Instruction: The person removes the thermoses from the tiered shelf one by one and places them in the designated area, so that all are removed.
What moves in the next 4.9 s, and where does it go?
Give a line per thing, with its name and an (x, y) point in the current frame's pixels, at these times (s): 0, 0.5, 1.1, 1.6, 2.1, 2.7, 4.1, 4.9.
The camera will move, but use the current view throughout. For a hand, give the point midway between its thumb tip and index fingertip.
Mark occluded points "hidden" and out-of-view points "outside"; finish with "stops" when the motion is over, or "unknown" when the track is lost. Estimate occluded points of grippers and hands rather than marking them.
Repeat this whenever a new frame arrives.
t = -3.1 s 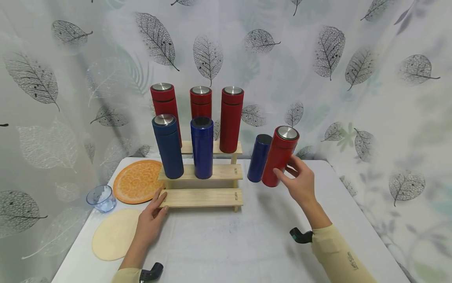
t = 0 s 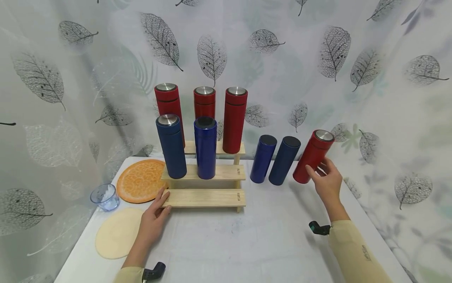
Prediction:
right hand: (315, 159) (313, 159) (310, 161) (309, 164) (310, 165) (316, 165) (280, 161) (255, 162)

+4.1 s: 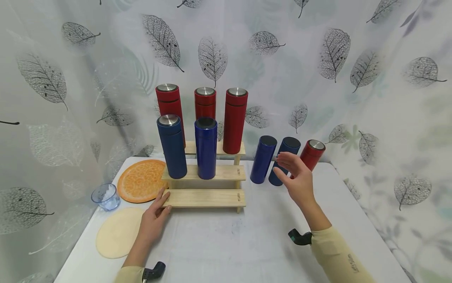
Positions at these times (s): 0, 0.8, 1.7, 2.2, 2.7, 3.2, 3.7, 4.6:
right hand: (279, 161) (255, 162) (246, 161) (241, 158) (231, 156) (222, 155) (218, 153) (210, 152)

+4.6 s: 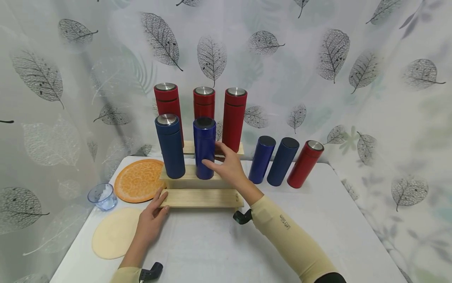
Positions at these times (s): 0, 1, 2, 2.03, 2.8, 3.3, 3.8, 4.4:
glossy blue thermos with black lid: (205, 149) (205, 148) (221, 149) (221, 149) (232, 150) (239, 149) (245, 149) (254, 151)
right hand: (209, 152) (209, 151) (225, 153) (225, 153) (236, 152) (244, 153) (250, 154) (257, 155)

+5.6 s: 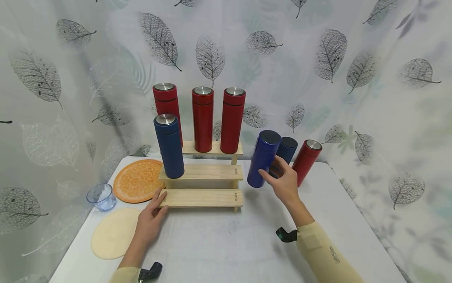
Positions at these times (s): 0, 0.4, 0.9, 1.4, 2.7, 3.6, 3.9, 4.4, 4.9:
glossy blue thermos with black lid: (263, 159) (265, 165) (266, 171) (264, 173) stops
right hand: (266, 162) (268, 167) (268, 173) (268, 176) (267, 179) (275, 179) (267, 175) (245, 168) (226, 164)

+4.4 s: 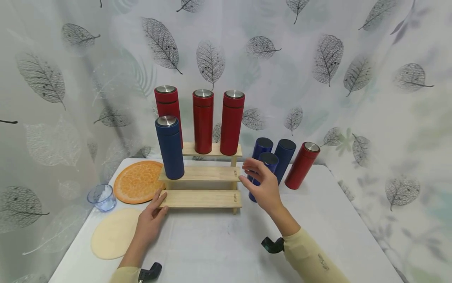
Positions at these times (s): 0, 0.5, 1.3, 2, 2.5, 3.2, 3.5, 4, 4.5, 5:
right hand: (244, 168) (226, 165) (212, 156) (199, 150) (185, 150) (178, 149) (176, 148) (176, 148) (176, 148) (181, 150)

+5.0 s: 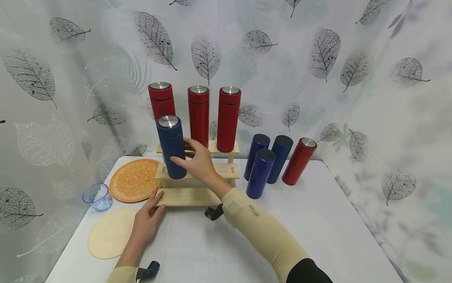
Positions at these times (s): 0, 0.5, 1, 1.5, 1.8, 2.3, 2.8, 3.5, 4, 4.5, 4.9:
matte blue thermos with silver lid: (173, 147) (182, 148) (191, 151) (204, 155) (209, 158) (217, 162) (226, 164) (239, 169) (250, 172) (260, 176) (266, 176)
right hand: (177, 148) (186, 150) (195, 153) (208, 157) (213, 160) (221, 164) (230, 167) (244, 172) (255, 176) (263, 179) (272, 180)

